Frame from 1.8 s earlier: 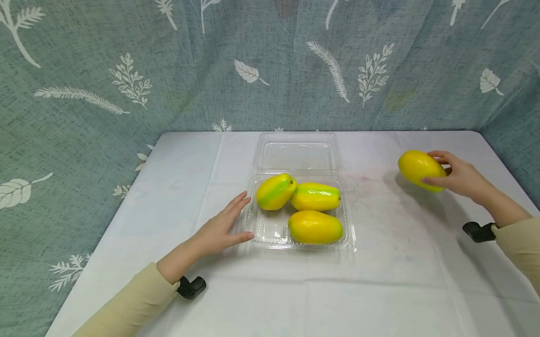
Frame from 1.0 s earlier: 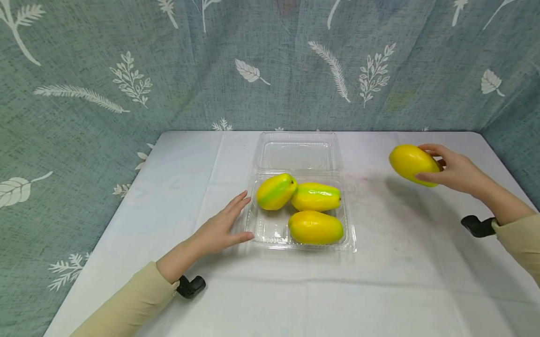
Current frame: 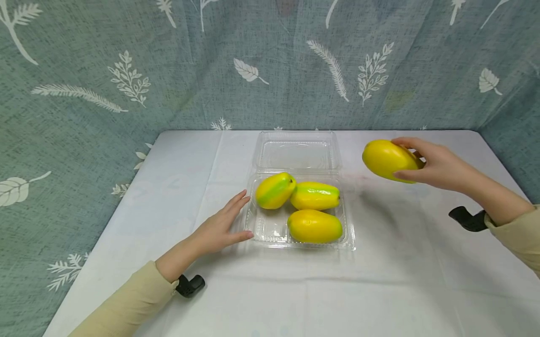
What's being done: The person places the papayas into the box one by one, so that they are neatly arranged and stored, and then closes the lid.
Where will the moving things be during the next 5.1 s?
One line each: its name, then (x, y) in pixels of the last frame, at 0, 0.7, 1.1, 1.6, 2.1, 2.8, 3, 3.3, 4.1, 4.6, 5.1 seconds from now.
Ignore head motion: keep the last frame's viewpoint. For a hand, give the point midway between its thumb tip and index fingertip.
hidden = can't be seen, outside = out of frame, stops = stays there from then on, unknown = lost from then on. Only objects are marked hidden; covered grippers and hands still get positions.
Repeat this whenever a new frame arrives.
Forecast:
yellow papaya: (391, 161) (371, 165) (354, 174) (334, 183) (316, 192) (287, 212) (284, 213) (280, 216) (271, 221) (269, 225) (270, 225)
right hand: (382, 159) (361, 165) (344, 174) (324, 182) (307, 191) (278, 210) (275, 212) (271, 213) (261, 218) (255, 224) (255, 223)

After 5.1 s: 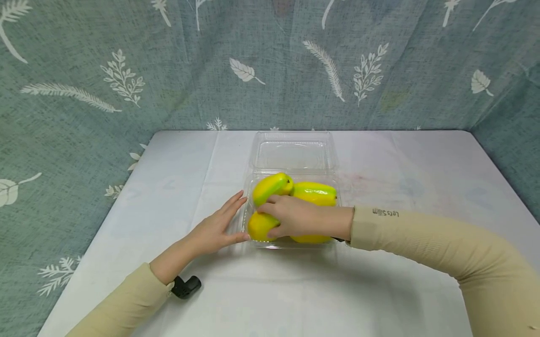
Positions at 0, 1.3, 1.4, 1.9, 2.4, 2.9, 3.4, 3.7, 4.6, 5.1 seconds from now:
yellow papaya: (267, 226) (277, 223) stops
clear plastic clamshell box: (294, 200) (294, 200) (294, 200) (294, 200) (295, 200) (295, 199) (296, 191) (296, 189) (300, 194) (302, 201)
right hand: (252, 224) (329, 126) (330, 130) (329, 151) (325, 153) (326, 148) (330, 143) (332, 137) (345, 116) (350, 133)

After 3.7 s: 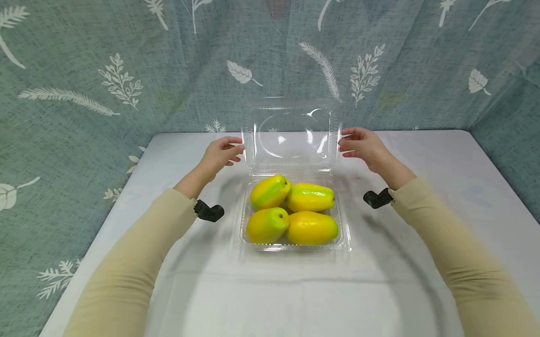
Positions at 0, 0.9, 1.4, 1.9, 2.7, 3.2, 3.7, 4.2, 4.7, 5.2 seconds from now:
clear plastic clamshell box: (292, 191) (293, 194) (293, 198) (293, 203) (295, 207) (300, 205) (301, 203) (301, 203) (301, 199) (301, 194)
left hand: (234, 144) (224, 128) (221, 139) (216, 159) (222, 200) (230, 215) (235, 224) (239, 235) (241, 229) (241, 220)
right hand: (329, 138) (341, 117) (346, 134) (349, 157) (347, 201) (347, 216) (347, 220) (343, 216) (342, 214) (339, 213)

